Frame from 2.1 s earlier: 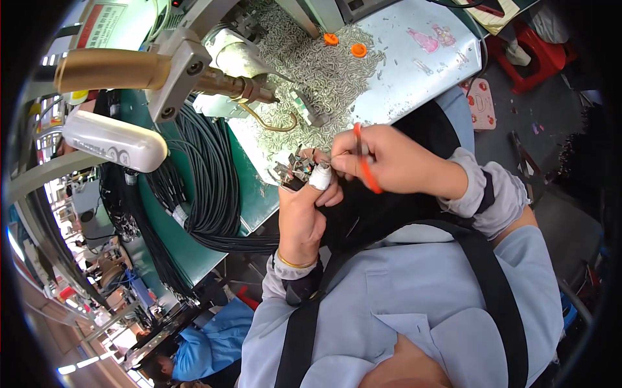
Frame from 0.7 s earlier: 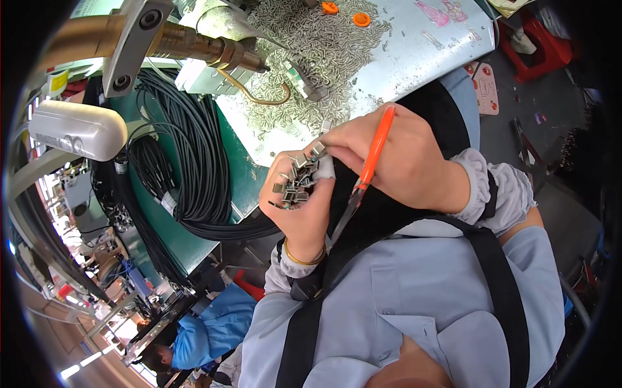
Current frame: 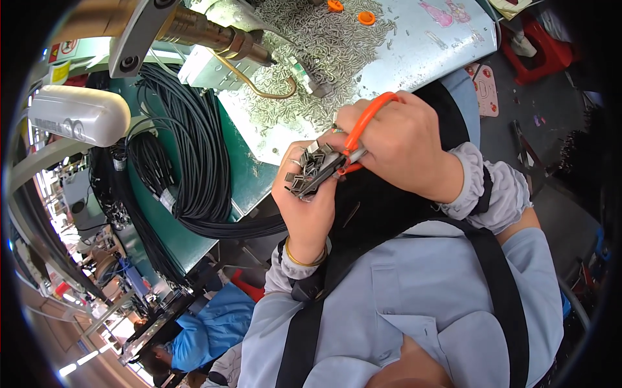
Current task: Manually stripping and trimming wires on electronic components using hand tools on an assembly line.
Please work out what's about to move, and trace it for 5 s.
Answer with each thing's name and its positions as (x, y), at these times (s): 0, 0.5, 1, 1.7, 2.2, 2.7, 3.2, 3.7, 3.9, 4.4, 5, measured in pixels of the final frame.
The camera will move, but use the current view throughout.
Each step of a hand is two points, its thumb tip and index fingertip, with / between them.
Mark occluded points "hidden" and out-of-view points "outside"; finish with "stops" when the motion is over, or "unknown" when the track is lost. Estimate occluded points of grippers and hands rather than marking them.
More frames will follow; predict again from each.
orange-handled scissors: (346, 157) (384, 168) (380, 166) (409, 149) (365, 149) (338, 53) (316, 45) (321, 46) (341, 59) (358, 112) (370, 120)
bundle of black cables with metal connectors: (307, 173) (291, 165) (291, 159) (290, 158) (285, 153) (263, 102) (255, 104) (253, 104) (251, 123) (274, 150) (277, 164)
left hand: (335, 166)/(325, 155) (325, 162)/(313, 137) (324, 160)/(327, 139) (322, 163)/(321, 142) (319, 150)/(313, 134) (282, 89)/(280, 82) (275, 97)/(277, 89) (277, 96)/(280, 87) (278, 114)/(285, 104) (311, 153)/(306, 136) (315, 158)/(302, 134)
right hand: (344, 137)/(356, 127) (351, 144)/(345, 128) (354, 139)/(352, 130) (357, 158)/(379, 132) (354, 169)/(389, 150) (314, 72)/(339, 81) (297, 70)/(320, 77) (301, 71)/(316, 75) (318, 77)/(330, 75) (338, 128)/(326, 114) (336, 139)/(331, 128)

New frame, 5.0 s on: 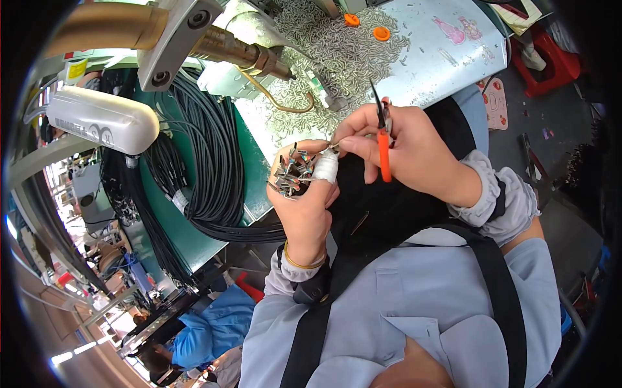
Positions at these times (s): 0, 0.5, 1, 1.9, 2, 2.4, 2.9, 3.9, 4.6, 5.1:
orange-handled scissors: (384, 134) (383, 133) (364, 157) (335, 63) (335, 63) (358, 78) (367, 116) (390, 183) (385, 162) (368, 166)
bundle of black cables with metal connectors: (294, 173) (297, 168) (289, 162) (275, 112) (274, 112) (268, 130) (298, 173) (291, 170) (286, 183) (286, 173)
left hand: (330, 168)/(318, 145) (334, 163)/(325, 147) (324, 154)/(319, 142) (293, 102)/(292, 98) (293, 102)/(290, 98) (301, 125)/(306, 113) (329, 168)/(328, 148) (322, 171)/(324, 160) (326, 178)/(320, 165) (322, 169)/(315, 156)
right hand: (351, 151)/(346, 140) (348, 148)/(349, 145) (359, 168)/(386, 162) (317, 84)/(332, 89) (317, 85)/(331, 88) (338, 92)/(347, 89) (350, 152)/(338, 131) (360, 158)/(353, 150) (363, 172)/(381, 160) (362, 177)/(388, 174)

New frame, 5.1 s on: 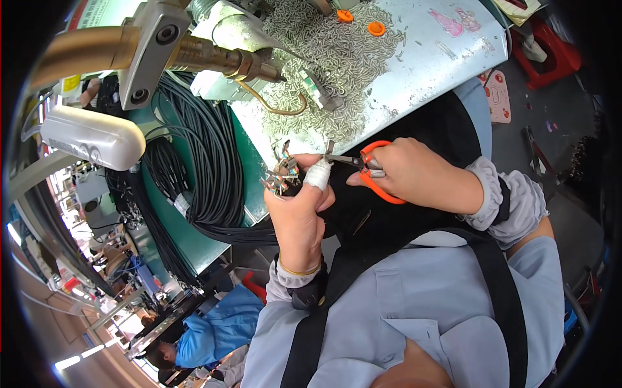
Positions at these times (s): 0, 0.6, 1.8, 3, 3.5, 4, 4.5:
orange-handled scissors: (366, 165) (325, 57) (349, 79) (350, 66) (326, 65) (327, 64) (340, 122)
bundle of black cables with metal connectors: (283, 176) (270, 113) (262, 139) (271, 118) (268, 117) (265, 117) (294, 175)
left hand: (319, 170)/(312, 158) (283, 102)/(289, 98) (293, 123)/(300, 113) (294, 106)/(297, 101) (286, 105)/(289, 102) (286, 107)/(289, 105) (323, 161)/(323, 141)
right hand: (360, 176)/(387, 173) (308, 81)/(325, 85) (325, 100)/(336, 103) (325, 83)/(340, 92) (310, 85)/(329, 85) (309, 83)/(329, 85) (326, 131)/(339, 123)

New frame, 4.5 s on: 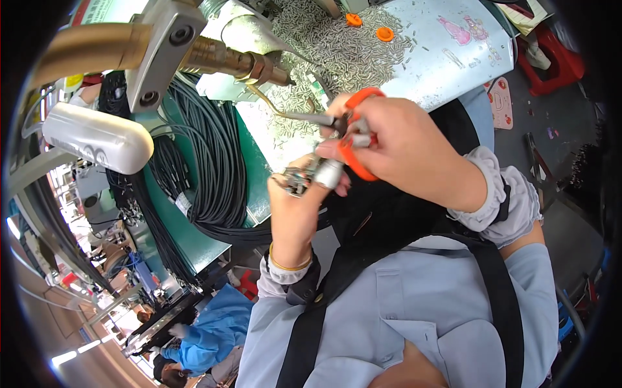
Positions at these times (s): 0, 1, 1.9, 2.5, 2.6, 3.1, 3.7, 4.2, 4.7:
orange-handled scissors: (348, 128) (375, 160) (377, 109) (332, 69) (333, 68) (360, 85) (396, 122) (387, 206) (394, 178)
bundle of black cables with metal connectors: (299, 178) (305, 190) (276, 130) (273, 120) (274, 120) (277, 147) (295, 179) (301, 186) (313, 199)
left hand: (329, 165)/(329, 146) (325, 171)/(315, 155) (301, 120)/(303, 116) (292, 112)/(290, 105) (294, 110)/(291, 103) (310, 137)/(310, 123) (326, 164)/(324, 150) (333, 181)/(326, 165) (337, 183)/(330, 165)
right hand: (334, 136)/(347, 129) (345, 159)/(347, 151) (344, 126)/(362, 137) (325, 89)/(327, 89) (325, 89)/(329, 89) (339, 106)/(347, 103) (380, 120)/(377, 102) (366, 167)/(350, 155) (359, 165)/(357, 160)

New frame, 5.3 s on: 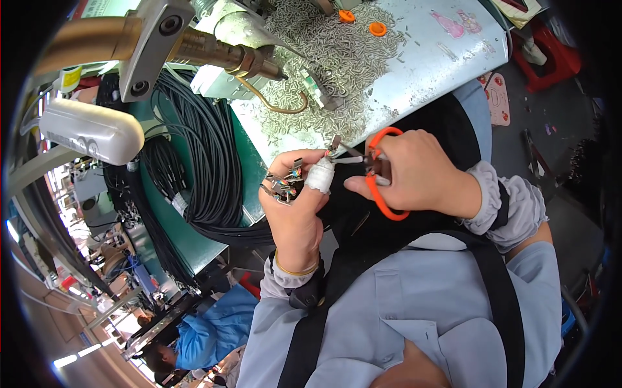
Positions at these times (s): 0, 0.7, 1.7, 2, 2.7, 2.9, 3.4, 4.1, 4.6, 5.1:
orange-handled scissors: (372, 165) (354, 68) (347, 71) (356, 140) (397, 132) (392, 110) (396, 190) (391, 167) (369, 171) (376, 88)
bundle of black cables with metal connectors: (286, 182) (269, 110) (269, 130) (289, 177) (311, 182) (313, 189) (293, 181) (303, 189) (291, 195) (268, 117)
left hand: (327, 168)/(317, 156) (292, 101)/(293, 94) (295, 122)/(299, 114) (328, 163)/(330, 146) (345, 186)/(335, 153) (343, 183)/(335, 157) (316, 185)/(317, 149) (341, 181)/(335, 161) (319, 174)/(317, 165) (293, 108)/(294, 108)
right hand: (362, 180)/(386, 167) (328, 93)/(342, 102) (325, 92)/(338, 95) (357, 120)/(359, 94) (346, 143)/(340, 136) (348, 149)/(341, 141) (363, 158)/(352, 155) (360, 153)/(362, 156) (364, 185)/(391, 175) (346, 109)/(369, 120)

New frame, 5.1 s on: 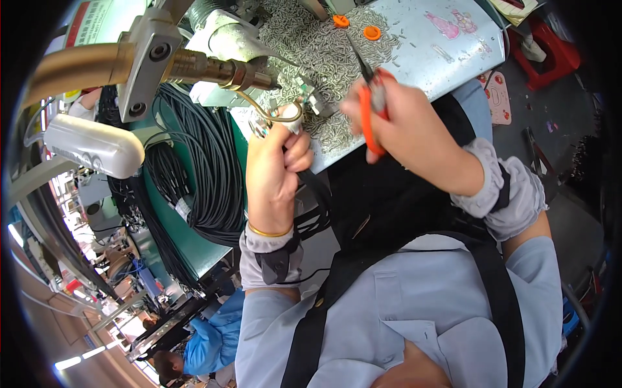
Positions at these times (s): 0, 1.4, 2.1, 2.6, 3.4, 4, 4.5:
orange-handled scissors: (371, 93) (373, 98) (375, 152) (371, 151) (346, 73) (323, 75) (367, 85)
bundle of black cables with metal connectors: (266, 124) (272, 177) (289, 195) (286, 188) (267, 119) (264, 120) (267, 158)
left hand: (291, 114)/(291, 114) (310, 162)/(308, 143) (325, 181)/(315, 169) (322, 175)/(310, 157) (294, 108)/(295, 101) (286, 108)/(285, 103) (301, 144)/(299, 121)
right hand: (342, 114)/(366, 125) (343, 116)/(353, 107) (340, 166)/(342, 158) (337, 163)/(350, 156) (325, 95)/(340, 101) (316, 91)/(323, 90) (336, 103)/(338, 98)

